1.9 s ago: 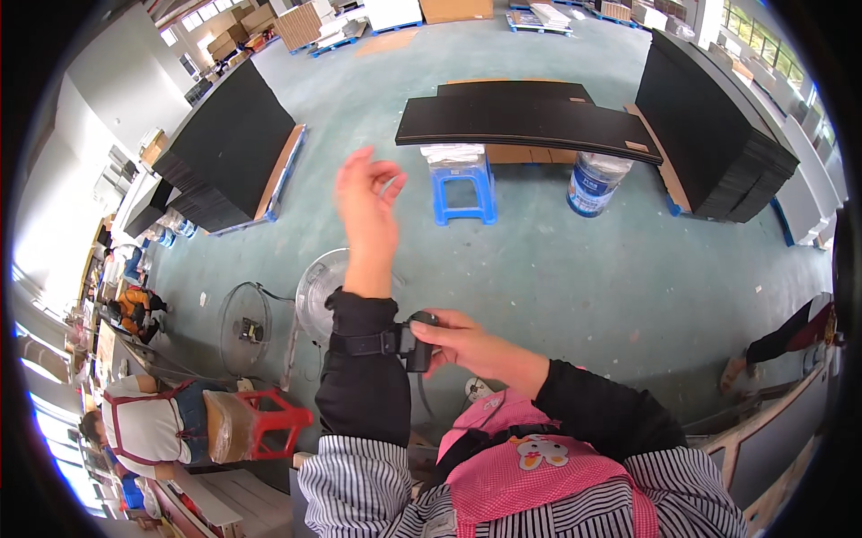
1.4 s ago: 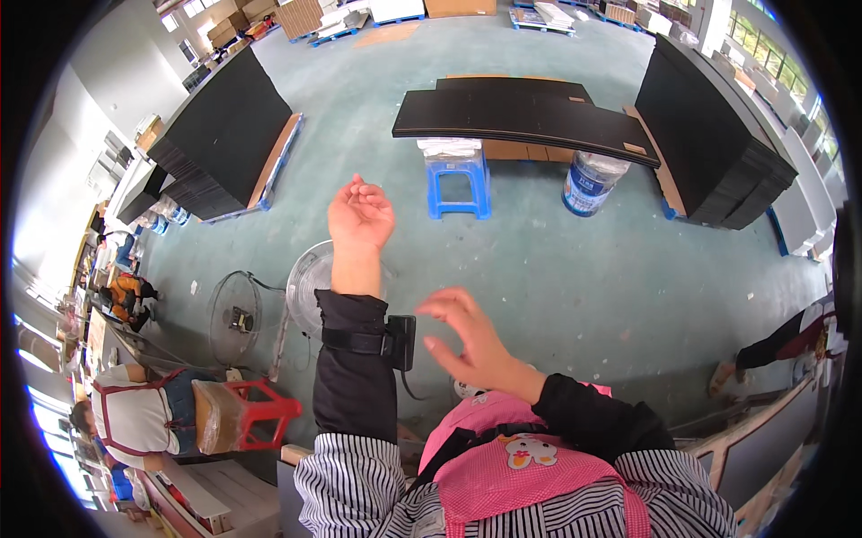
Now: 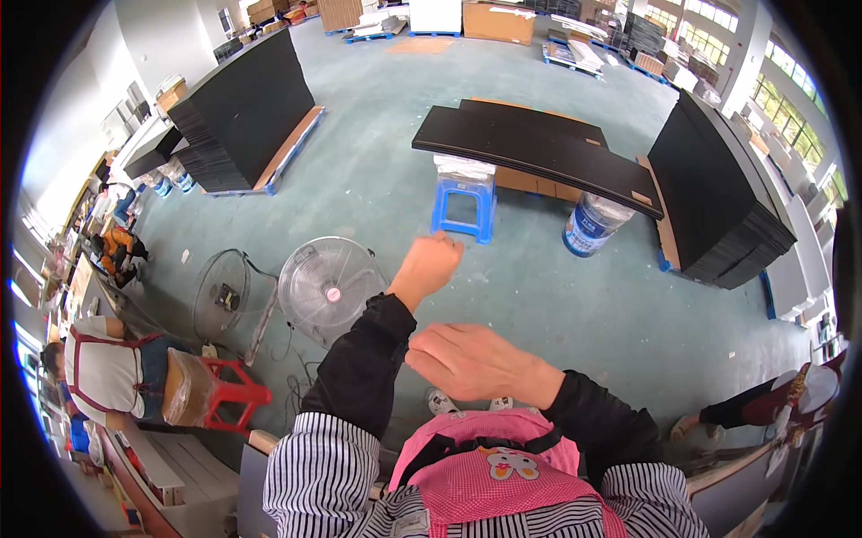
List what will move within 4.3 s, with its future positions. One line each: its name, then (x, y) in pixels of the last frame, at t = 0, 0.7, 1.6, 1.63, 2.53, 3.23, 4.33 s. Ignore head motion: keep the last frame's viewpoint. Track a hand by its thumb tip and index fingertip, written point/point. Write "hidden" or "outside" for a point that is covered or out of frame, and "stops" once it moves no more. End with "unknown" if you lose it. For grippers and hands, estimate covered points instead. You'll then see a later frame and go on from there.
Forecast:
left hand: (451, 255)/(450, 253) (435, 218)/(440, 224) (405, 215)/(410, 213) (405, 216)/(411, 214) (402, 315)/(394, 314) (475, 262)/(471, 261) (435, 310)/(439, 312)
right hand: (430, 365)/(428, 355) (426, 300)/(430, 289) (378, 340)/(383, 350) (382, 338)/(382, 350) (583, 406)/(579, 409) (439, 332)/(429, 366) (581, 378)/(564, 389)

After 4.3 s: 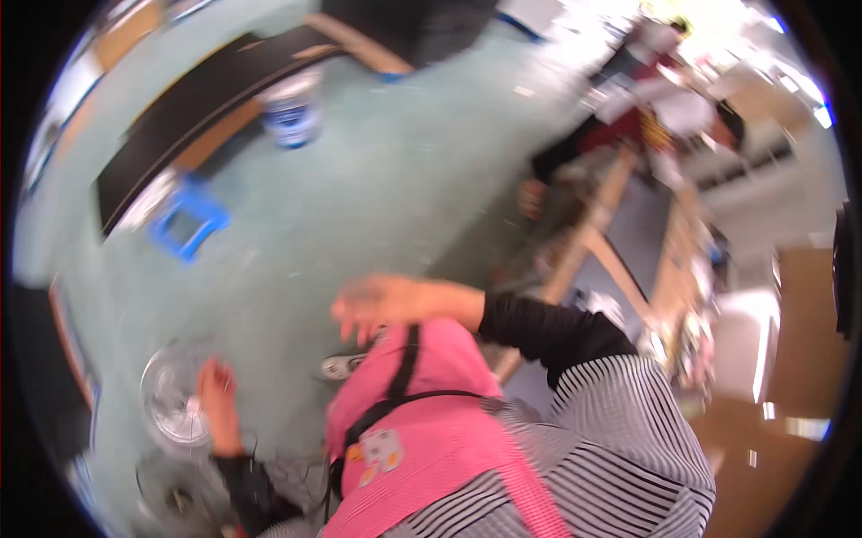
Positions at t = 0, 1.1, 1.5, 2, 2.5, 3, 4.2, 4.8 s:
black wrist camera with strap: hidden (595, 359) (408, 272) (265, 325) (232, 343) (279, 356) (289, 356) (290, 367)
left hand: (211, 366)/(216, 360) (360, 339)/(366, 341) (381, 305)/(371, 257) (270, 350)/(250, 334) (252, 362)/(235, 350) (268, 365)/(264, 363) (281, 396)/(284, 373) (309, 411)/(299, 382)
right hand: (337, 310)/(344, 321) (589, 359)/(588, 356) (407, 223)/(381, 264) (249, 301)/(257, 326) (265, 356)/(249, 353) (278, 354)/(276, 347) (307, 397)/(303, 384) (317, 417)/(298, 414)

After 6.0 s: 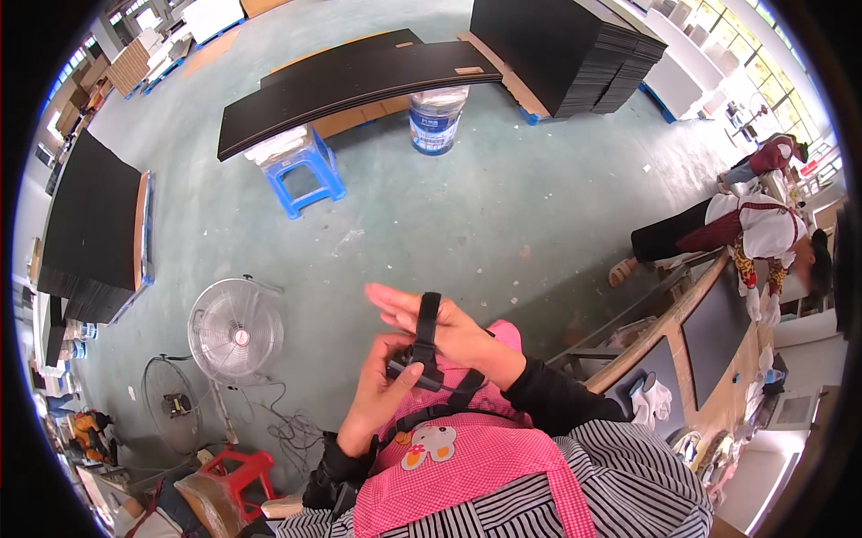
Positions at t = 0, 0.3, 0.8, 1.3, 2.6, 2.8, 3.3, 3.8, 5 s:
black wrist camera with strap: (420, 363) (406, 365) (408, 377) (409, 378) (434, 360) (410, 347) (361, 300) (386, 261) (379, 251)
left hand: (414, 361)/(408, 341) (403, 361)/(403, 349) (396, 372)/(404, 361) (403, 371)/(410, 363) (424, 364)/(428, 350) (402, 349)/(405, 337) (339, 298)/(339, 293) (398, 292)/(393, 290) (398, 308)/(404, 304)
right hand: (401, 317)/(376, 289) (391, 341)/(361, 314) (377, 347)/(352, 303) (373, 327)/(343, 289) (318, 302)/(295, 290) (343, 284)/(325, 282) (332, 262)/(321, 266) (357, 254)/(357, 253) (345, 220)/(351, 220)

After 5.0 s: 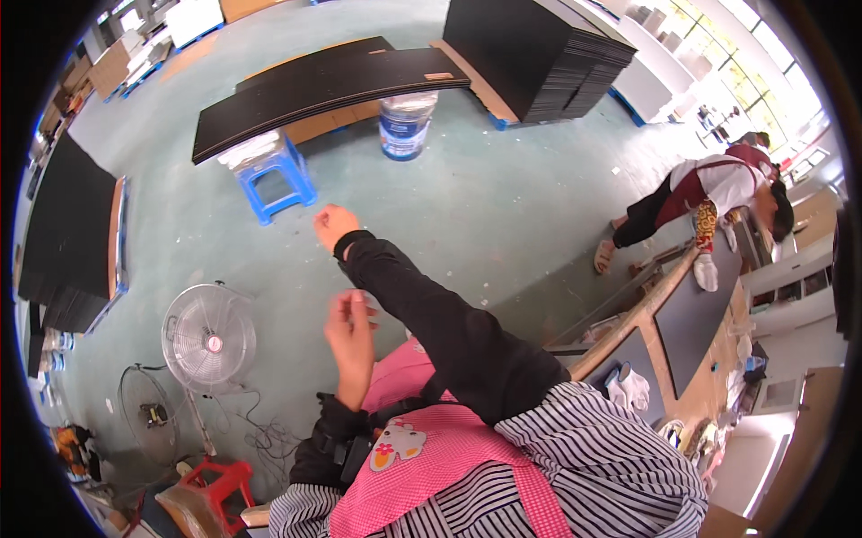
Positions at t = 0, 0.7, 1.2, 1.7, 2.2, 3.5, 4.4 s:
black wrist camera with strap: (347, 250) (397, 220) (386, 212) (353, 238) (374, 237) (402, 151) (424, 169)
left hand: (366, 300)/(371, 297) (503, 386)/(501, 381) (503, 409)/(489, 404) (382, 255)/(379, 259) (377, 240)/(371, 229) (595, 384)/(596, 369) (550, 467)/(571, 435)
right hand: (314, 219)/(320, 219) (361, 177)/(370, 184) (374, 153)/(376, 163) (325, 184)/(320, 196) (320, 243)/(326, 240) (375, 116)/(387, 136) (431, 100)/(408, 116)

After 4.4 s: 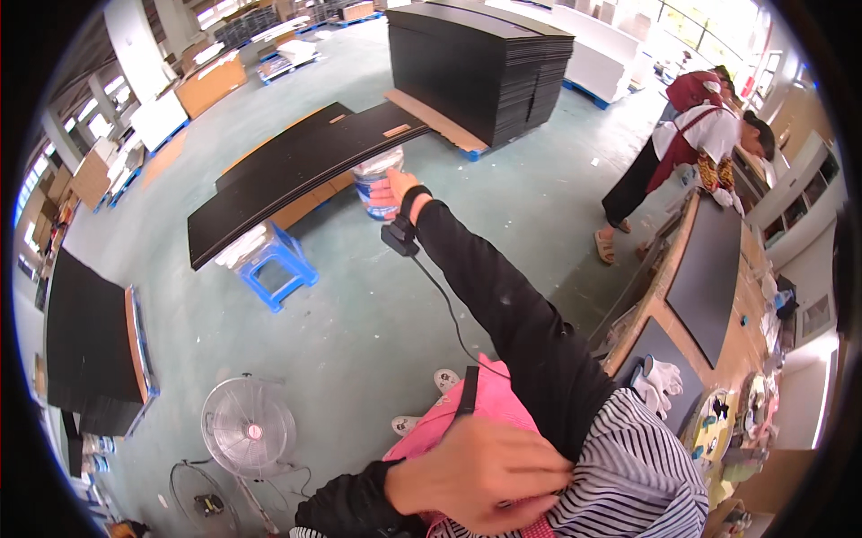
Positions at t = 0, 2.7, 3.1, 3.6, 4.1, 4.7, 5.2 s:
black wrist camera with strap: (400, 234) (439, 464) (442, 462) (441, 461) (437, 444) (448, 452) (441, 428)
left hand: (544, 500)/(559, 469) (410, 454)/(420, 444) (419, 456)/(441, 443) (432, 450)/(439, 439) (416, 442)/(414, 436) (417, 391)/(419, 391) (370, 366)/(383, 362)
right hand: (388, 167)/(372, 188) (325, 421)/(326, 428) (325, 432)/(328, 440) (348, 447)/(354, 453) (340, 430)/(343, 434) (342, 443)/(345, 447) (325, 414)/(327, 419)

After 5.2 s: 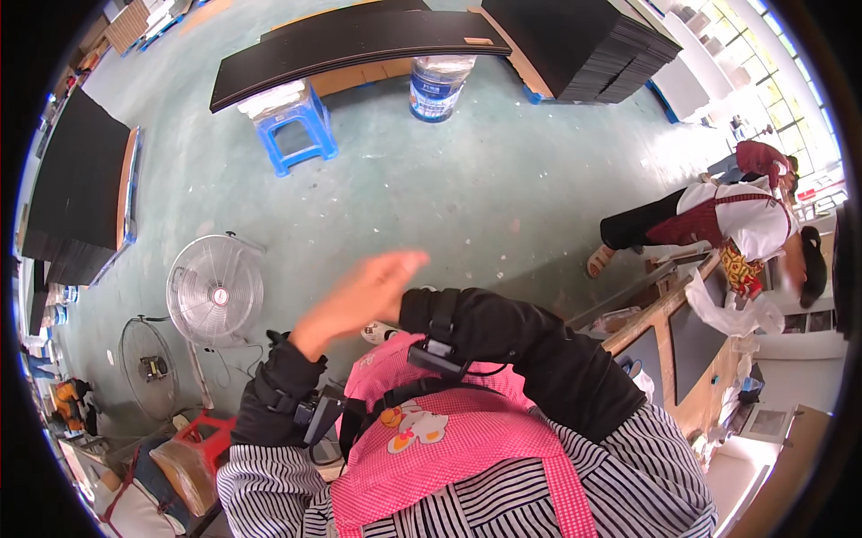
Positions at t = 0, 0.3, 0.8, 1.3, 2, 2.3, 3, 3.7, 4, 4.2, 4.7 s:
black wrist camera with strap: (438, 354) (425, 299) (391, 308) (385, 314) (396, 310) (399, 301) (442, 266) (378, 193) (260, 204) (234, 232) (249, 283)
left hand: (402, 260)/(413, 260) (385, 288)/(401, 292) (395, 287)/(400, 282) (336, 314)/(353, 311) (337, 307)/(330, 309) (341, 307)/(340, 314) (339, 308)/(346, 315) (328, 324)/(338, 333) (346, 333)/(355, 337) (361, 326)/(372, 338) (337, 375)/(351, 369)
right hand: (314, 301)/(314, 307) (344, 194)/(342, 195) (349, 175)/(340, 174) (287, 228)/(284, 232) (285, 250)/(286, 253) (292, 264)/(291, 267) (367, 238)/(366, 241) (317, 222)/(321, 223) (193, 269)/(197, 280) (182, 316)/(186, 327) (246, 407)/(248, 414)

